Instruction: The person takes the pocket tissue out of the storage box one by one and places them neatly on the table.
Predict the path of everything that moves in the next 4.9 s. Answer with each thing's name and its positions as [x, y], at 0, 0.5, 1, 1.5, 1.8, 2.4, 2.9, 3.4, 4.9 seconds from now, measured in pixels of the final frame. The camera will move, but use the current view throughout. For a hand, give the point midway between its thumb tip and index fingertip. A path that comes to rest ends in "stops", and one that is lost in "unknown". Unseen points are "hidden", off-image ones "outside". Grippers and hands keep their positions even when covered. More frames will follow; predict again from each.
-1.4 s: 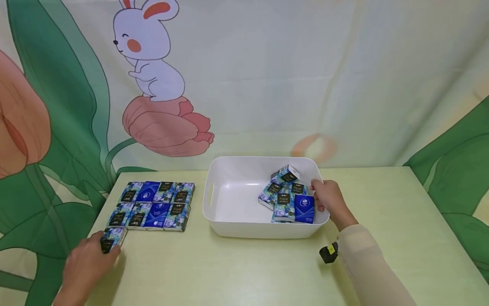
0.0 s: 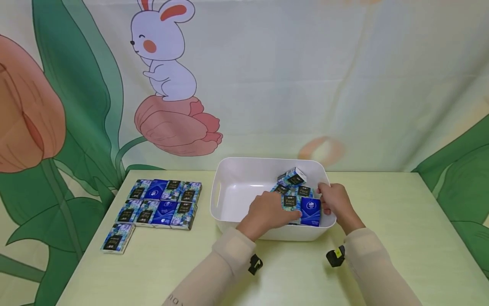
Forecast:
floral pocket tissue pack: [290, 203] [294, 203] [281, 189] [229, 190] [179, 206] [141, 238] [143, 233] [139, 235] [139, 235]
left hand: [279, 207] [284, 206] [272, 192] [225, 186] [182, 199] [146, 231] [151, 224] [207, 191] [279, 213]

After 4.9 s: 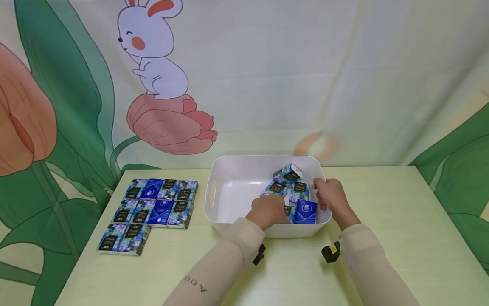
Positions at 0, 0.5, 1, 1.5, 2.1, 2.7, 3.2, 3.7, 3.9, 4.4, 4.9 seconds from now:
floral pocket tissue pack: [287, 212] [285, 197] [268, 189] [200, 201] [157, 239] [155, 236] [154, 237] stops
left hand: [276, 210] [273, 195] [257, 189] [198, 196] [160, 230] [159, 232] [197, 198] [239, 181] [248, 180] [265, 187] [261, 195]

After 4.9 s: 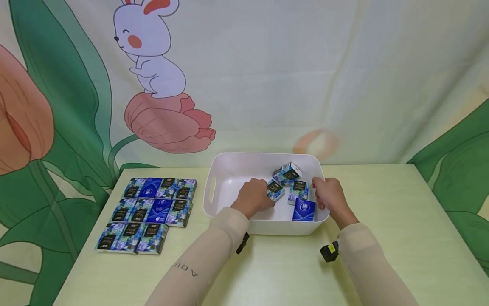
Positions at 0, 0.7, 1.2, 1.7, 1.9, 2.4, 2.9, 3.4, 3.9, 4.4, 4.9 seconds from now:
floral pocket tissue pack: [274, 190] [259, 177] [207, 187] [175, 216] [171, 229] [172, 237] stops
dark blue pocket tissue pack: [304, 210] [304, 210] [304, 210] [304, 210] [304, 210] [304, 210] [304, 210] [304, 210] [309, 207] [302, 199] [292, 190]
left hand: [260, 194] [249, 177] [204, 186] [174, 212] [171, 224] [174, 231] [238, 190] [284, 206] [298, 208] [291, 203] [279, 191]

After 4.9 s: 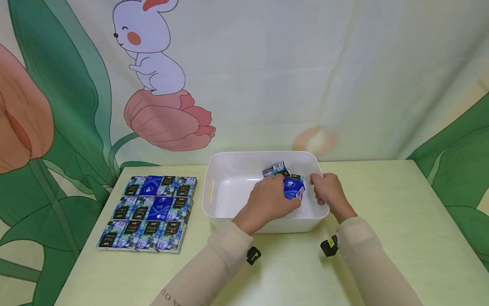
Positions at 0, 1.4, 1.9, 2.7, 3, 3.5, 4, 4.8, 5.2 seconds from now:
dark blue pocket tissue pack: [293, 187] [100, 262] stops
floral pocket tissue pack: [276, 171] [276, 171] [276, 171] [276, 171] [276, 171] [283, 172] [286, 173] [281, 183] [279, 187]
left hand: [279, 188] [108, 257] [131, 219] [235, 159] [254, 161] [271, 173] [270, 173] [275, 184] [272, 186]

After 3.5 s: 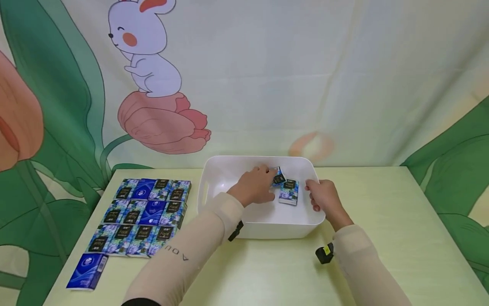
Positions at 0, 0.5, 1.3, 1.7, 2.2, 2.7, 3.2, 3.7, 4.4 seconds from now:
floral pocket tissue pack: [278, 177] [281, 178] [276, 188] [274, 192] [271, 191] [220, 187] [155, 224] [116, 279] hidden
left hand: [267, 178] [265, 178] [269, 189] [267, 191] [259, 193] [218, 181] [160, 214] [123, 271] unknown

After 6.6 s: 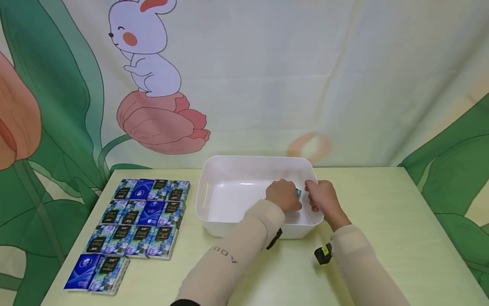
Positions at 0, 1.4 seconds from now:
floral pocket tissue pack: [297, 195] [132, 264]
left hand: [281, 197] [138, 253]

